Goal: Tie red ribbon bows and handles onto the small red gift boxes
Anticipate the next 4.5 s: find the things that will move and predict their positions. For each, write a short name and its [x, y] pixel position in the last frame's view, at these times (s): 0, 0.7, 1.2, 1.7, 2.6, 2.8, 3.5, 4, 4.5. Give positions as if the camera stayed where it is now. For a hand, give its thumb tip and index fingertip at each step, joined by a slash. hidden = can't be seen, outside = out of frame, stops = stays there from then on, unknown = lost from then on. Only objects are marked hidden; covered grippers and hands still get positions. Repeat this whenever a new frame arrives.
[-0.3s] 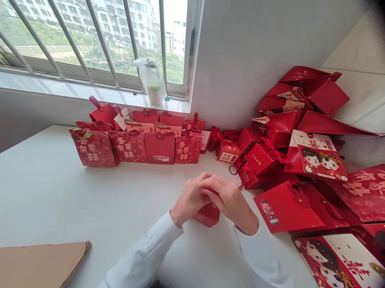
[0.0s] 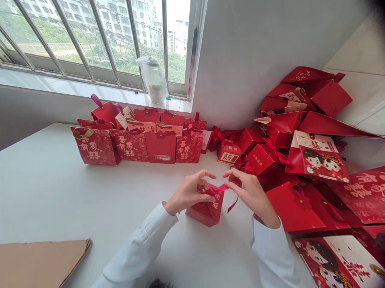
red ribbon: [219, 190] [216, 190] [216, 192] [219, 192] [214, 190] [213, 192] [209, 190] [210, 191] [209, 193]
left hand: [217, 198]/[215, 181] [219, 198]/[215, 174] [214, 192]/[217, 194] [213, 195]/[213, 199] [211, 191]/[212, 194] [212, 190]/[210, 195] [207, 185]/[210, 190] [205, 187]/[214, 187] [208, 190]/[209, 183]
right hand: [227, 181]/[223, 179] [211, 188]/[217, 197] [217, 186]/[218, 195] [223, 191]/[226, 196] [221, 201]/[215, 203] [222, 203]/[213, 200] [215, 207]/[208, 197] [212, 210]/[209, 194] [208, 219]/[208, 194]

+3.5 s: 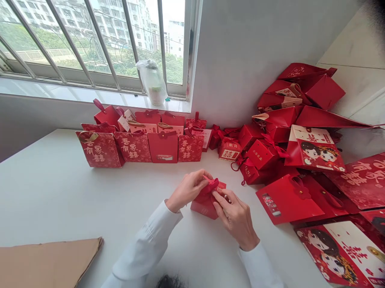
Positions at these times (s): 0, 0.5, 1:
right hand: [219, 201]/[212, 192] [217, 204]/[213, 189] [213, 212]/[212, 190]

